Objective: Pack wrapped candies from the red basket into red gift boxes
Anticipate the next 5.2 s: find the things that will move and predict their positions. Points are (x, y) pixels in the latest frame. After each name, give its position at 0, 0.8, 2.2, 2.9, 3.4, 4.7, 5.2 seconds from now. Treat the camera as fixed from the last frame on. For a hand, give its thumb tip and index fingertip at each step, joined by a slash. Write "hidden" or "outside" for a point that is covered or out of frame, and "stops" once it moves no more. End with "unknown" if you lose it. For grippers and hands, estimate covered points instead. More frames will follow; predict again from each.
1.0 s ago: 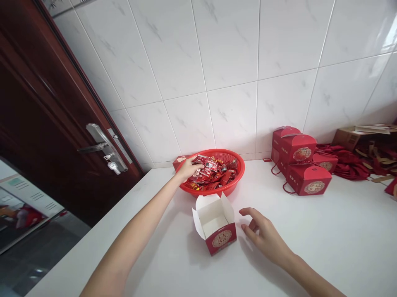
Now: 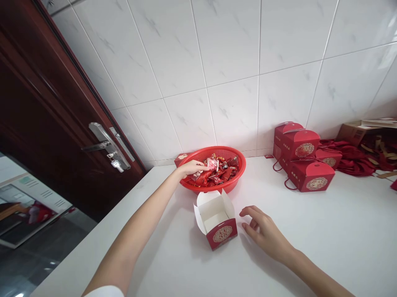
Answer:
red and gold candy packet: hidden hidden hidden (203, 172) (237, 181) (253, 207) (254, 199)
small bunch of red wrapped candies: hidden (198, 172) (201, 169) (200, 172) (219, 176) (210, 203) (215, 213)
right hand: (244, 221)/(239, 220) (245, 219)/(241, 218) (246, 218)/(241, 218) (246, 219)/(242, 218) (257, 198)/(242, 204) (255, 204)/(255, 201) (256, 204)/(252, 197)

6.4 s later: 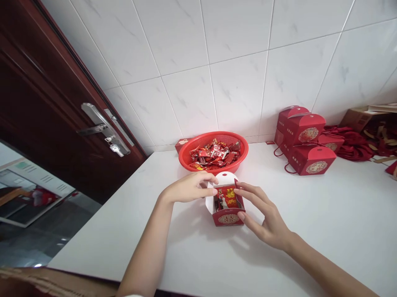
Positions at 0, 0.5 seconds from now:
red gift box with gold emblem: (228, 205) (234, 210)
left hand: (219, 192)/(218, 187) (228, 198)/(225, 173)

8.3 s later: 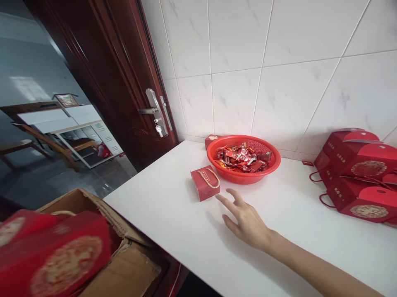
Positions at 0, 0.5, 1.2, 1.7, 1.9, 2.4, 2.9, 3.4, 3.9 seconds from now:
red gift box with tan rope handle: hidden (157, 205) (182, 169) stops
red gift box with rounded flaps: hidden hidden (160, 295) hidden hidden hidden hidden (185, 205) (226, 201)
right hand: (229, 215)/(216, 197) outside/(164, 244) (208, 272)/(196, 256) (209, 270)/(197, 258) (208, 271)/(197, 260) (212, 264)/(200, 256) (218, 246)/(209, 242) (221, 236)/(215, 231) (239, 193)/(248, 193)

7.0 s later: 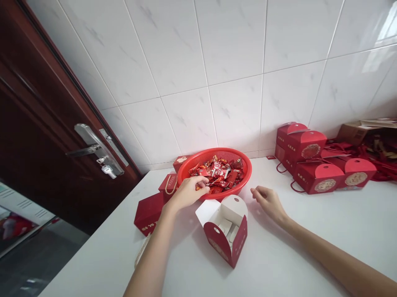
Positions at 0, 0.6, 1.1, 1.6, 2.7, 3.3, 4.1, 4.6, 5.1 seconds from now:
bunch of red and white wrapped candies: hidden hidden hidden (243, 174) (218, 155) (216, 156) (227, 163) (226, 167) (223, 164)
red and gold candy packet: hidden hidden hidden hidden (230, 164) (240, 159) (246, 164) stops
left hand: (211, 187)/(211, 182) (225, 191)/(225, 180) (226, 190)/(232, 188) (241, 184)/(247, 172) (221, 158)/(226, 156) (225, 157)/(225, 163) (240, 166)/(237, 168) (237, 160)/(239, 167) (228, 155)/(234, 161)
right hand: (251, 185)/(259, 199) (245, 198)/(257, 208) (246, 199)/(258, 209) (248, 200)/(256, 208) (227, 163)/(231, 164) (234, 160)/(239, 158) (241, 154)/(243, 154) stops

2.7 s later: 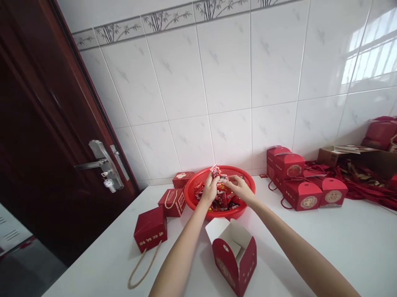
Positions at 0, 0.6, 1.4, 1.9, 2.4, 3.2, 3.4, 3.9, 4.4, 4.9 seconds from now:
bunch of red and white wrapped candies: (215, 172) (214, 174) (223, 181) (222, 183) (220, 181) (220, 183) (221, 183) (216, 182) stops
red and gold candy packet: (226, 181) (234, 177) (239, 181) (238, 183) (237, 181) (236, 179) (237, 179) (241, 176) (239, 177) (237, 178)
left hand: (218, 176)/(223, 174) (221, 175)/(221, 181) (234, 183)/(232, 185) (231, 178)/(234, 184) (224, 173)/(229, 179) (223, 172)/(226, 181) (223, 173)/(218, 187) (213, 170)/(220, 174) (224, 177)/(222, 175) (224, 179)/(222, 173)
right hand: (223, 180)/(226, 181) (229, 177)/(234, 176) (235, 172)/(237, 172) (235, 172)/(235, 173) (234, 173)/(236, 174) (226, 184)/(229, 178) (228, 184)/(230, 176) (231, 179)/(235, 174) (229, 180)/(233, 175) (228, 180)/(230, 175)

